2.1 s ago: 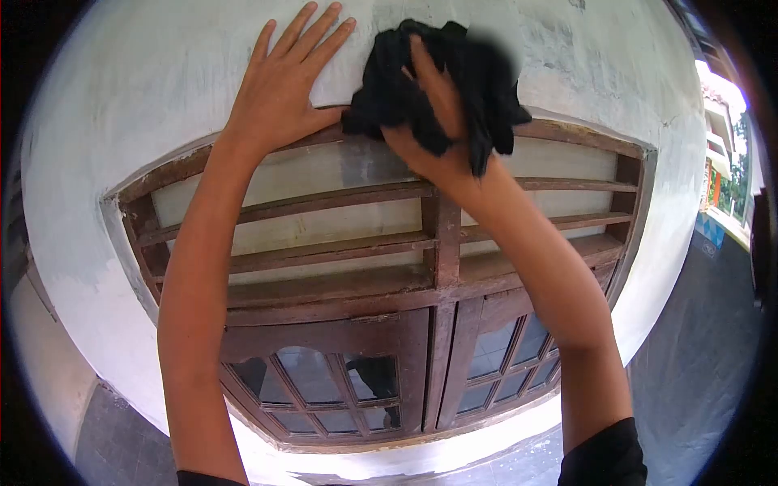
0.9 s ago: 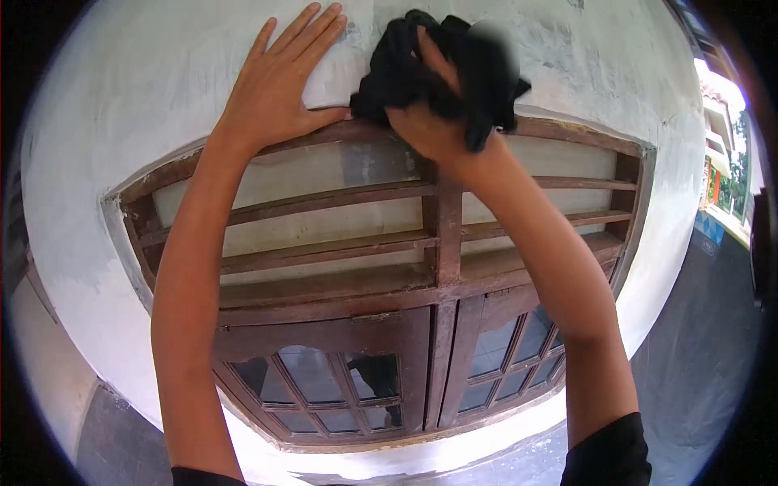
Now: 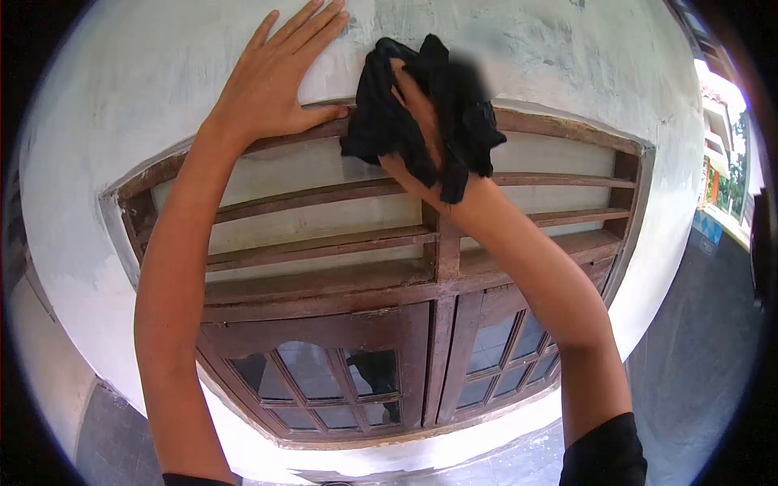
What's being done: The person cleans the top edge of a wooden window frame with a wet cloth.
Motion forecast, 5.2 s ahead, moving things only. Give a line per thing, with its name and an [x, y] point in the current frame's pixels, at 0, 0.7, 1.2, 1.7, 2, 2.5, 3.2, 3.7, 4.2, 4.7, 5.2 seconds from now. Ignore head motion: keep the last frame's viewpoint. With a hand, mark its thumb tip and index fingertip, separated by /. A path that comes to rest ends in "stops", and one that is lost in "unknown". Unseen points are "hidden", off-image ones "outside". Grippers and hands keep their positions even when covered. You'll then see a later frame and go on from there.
black cloth: [423, 109] [410, 87] [408, 118] [397, 136] [374, 98] [399, 89] [446, 130] [452, 123] [449, 122] [447, 113] [442, 109]
left hand: [335, 106]/[336, 17] [334, 106]/[321, 9] [332, 104]/[321, 9] [332, 100]/[319, 10] [323, 95]/[318, 8] [323, 103]/[319, 9] unknown
right hand: [369, 158]/[388, 73] [357, 123]/[362, 65] [354, 151]/[360, 89] [351, 159]/[351, 105] [325, 137]/[334, 71] [355, 127]/[364, 63] [403, 156]/[415, 95] [406, 146]/[416, 89] [399, 133]/[406, 83] [394, 137]/[404, 78] [392, 134]/[401, 73]

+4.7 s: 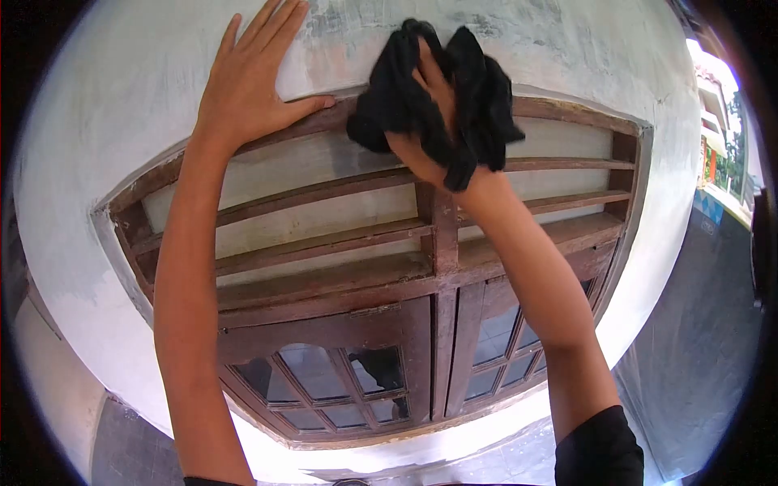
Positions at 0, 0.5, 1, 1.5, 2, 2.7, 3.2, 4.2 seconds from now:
black cloth: [435, 100] [430, 96] [423, 82] [412, 88] [412, 93] [415, 141] [407, 141] [393, 140]
right hand: [381, 128]/[387, 67] [379, 126]/[384, 62] [376, 107]/[384, 56] [362, 111]/[375, 53] [361, 121]/[370, 61] [357, 169]/[374, 87] [351, 157]/[363, 83] [342, 161]/[349, 93]

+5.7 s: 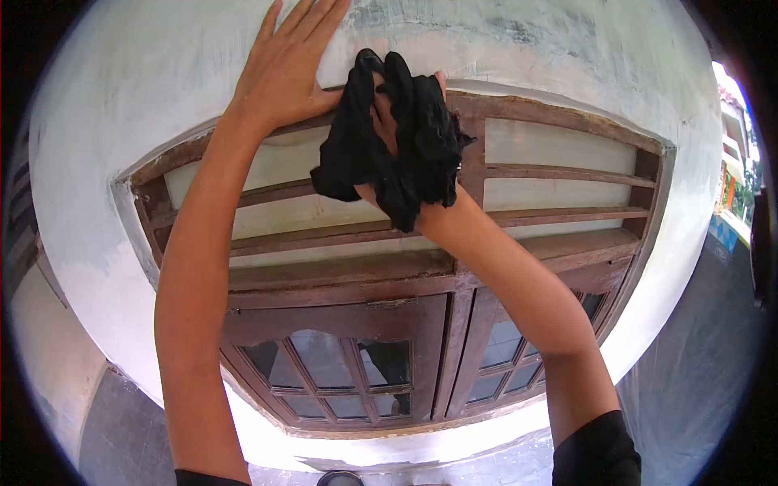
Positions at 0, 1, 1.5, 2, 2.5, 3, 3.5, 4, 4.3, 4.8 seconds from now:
black cloth: [391, 136] [398, 124] [390, 89] [388, 71] [387, 46] [380, 41] [386, 37] [391, 38] [410, 62] [418, 50]
left hand: [322, 75]/outside [344, 84]/outside [329, 81]/outside [335, 84]/outside [341, 87]/outside [348, 79]/outside [343, 80]/outside [342, 88]/outside [335, 86]/outside [352, 87]/outside
right hand: [339, 162]/[347, 87] [348, 136]/[349, 76] [340, 108]/[346, 49] [338, 109]/[345, 43] [335, 93]/[334, 36] [339, 87]/[342, 22] [339, 89]/[344, 26] [346, 93]/[360, 17] [357, 102]/[372, 24] [364, 93]/[380, 18]

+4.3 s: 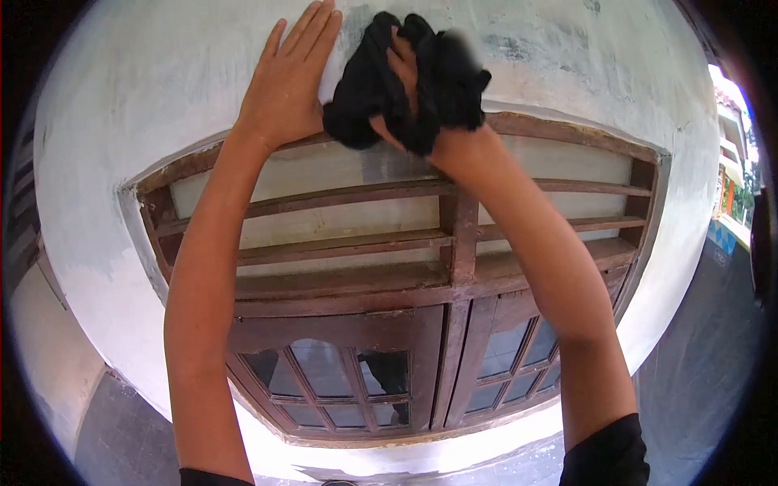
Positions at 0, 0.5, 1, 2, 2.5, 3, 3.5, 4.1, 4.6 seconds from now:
black cloth: [406, 81] [415, 69] [437, 62] [457, 56] [452, 55] [443, 60] [437, 79] [429, 93] [412, 76]
left hand: [336, 104]/[330, 11] [352, 105]/[347, 12] unknown
right hand: [357, 121]/[370, 45] [363, 112]/[378, 38] [394, 92]/[405, 34] [411, 96]/[419, 34] [409, 92]/[422, 28] [405, 89]/[416, 34] [384, 116]/[395, 46] [385, 111]/[397, 54] [363, 120]/[378, 41]

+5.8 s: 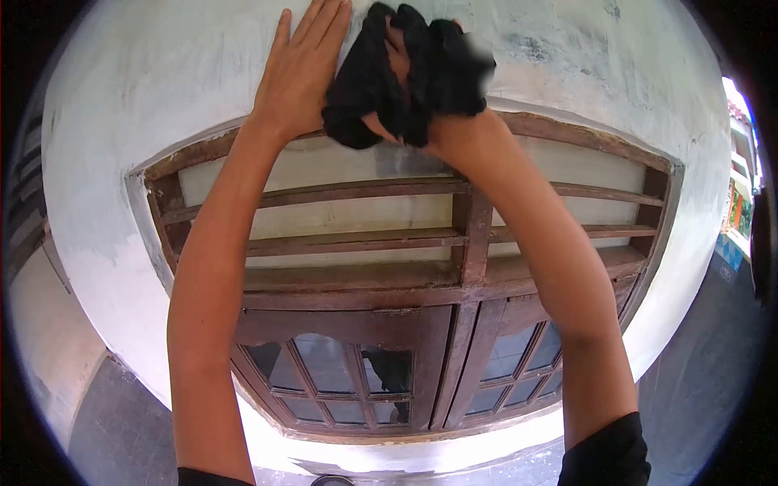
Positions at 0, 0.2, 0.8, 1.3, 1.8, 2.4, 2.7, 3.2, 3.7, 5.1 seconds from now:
black cloth: [406, 73] [404, 85] [400, 53] [423, 62] [467, 67] [480, 95] [470, 77] [444, 105] [424, 102] [425, 80]
left hand: [363, 88]/outside [343, 83]/[335, 5] [360, 92]/[340, 2] [352, 92]/[341, 1] [366, 101]/[331, 4] unknown
right hand: [355, 126]/[360, 47] [354, 127]/[356, 49] [360, 89]/[356, 32] [387, 94]/[386, 39] [435, 87]/[438, 35] [437, 105]/[451, 43] [413, 114]/[434, 43] [385, 127]/[409, 49] [368, 125]/[381, 49] [379, 108]/[388, 36]

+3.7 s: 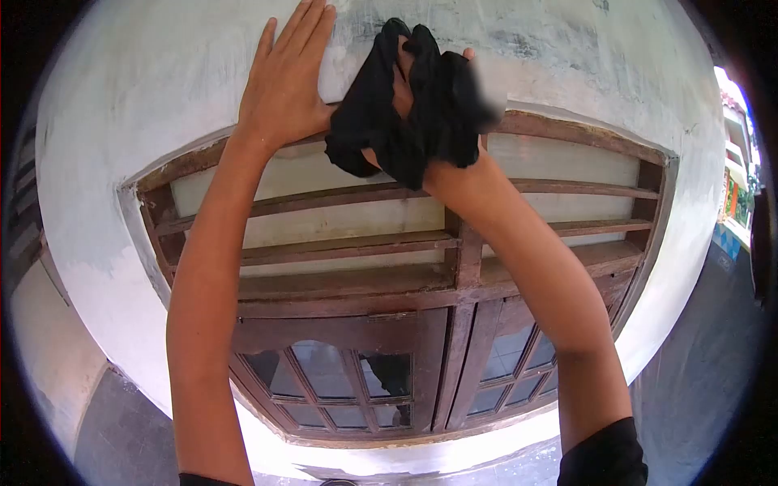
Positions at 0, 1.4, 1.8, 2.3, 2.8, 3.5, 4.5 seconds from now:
black cloth: [411, 104] [410, 81] [470, 80] [449, 49] [441, 31] [445, 40] [458, 61]
left hand: [347, 103]/[322, 8] [334, 88]/[331, 6] [356, 100]/[334, 4] [365, 103]/[332, 5] [364, 102]/[334, 4] [318, 22]/outside [322, 25]/outside
right hand: [355, 130]/[365, 52] [365, 112]/[372, 38] [420, 96]/[439, 31] [422, 73]/[406, 34] [411, 71]/[409, 22] [410, 75]/[409, 34] [418, 84]/[416, 47]

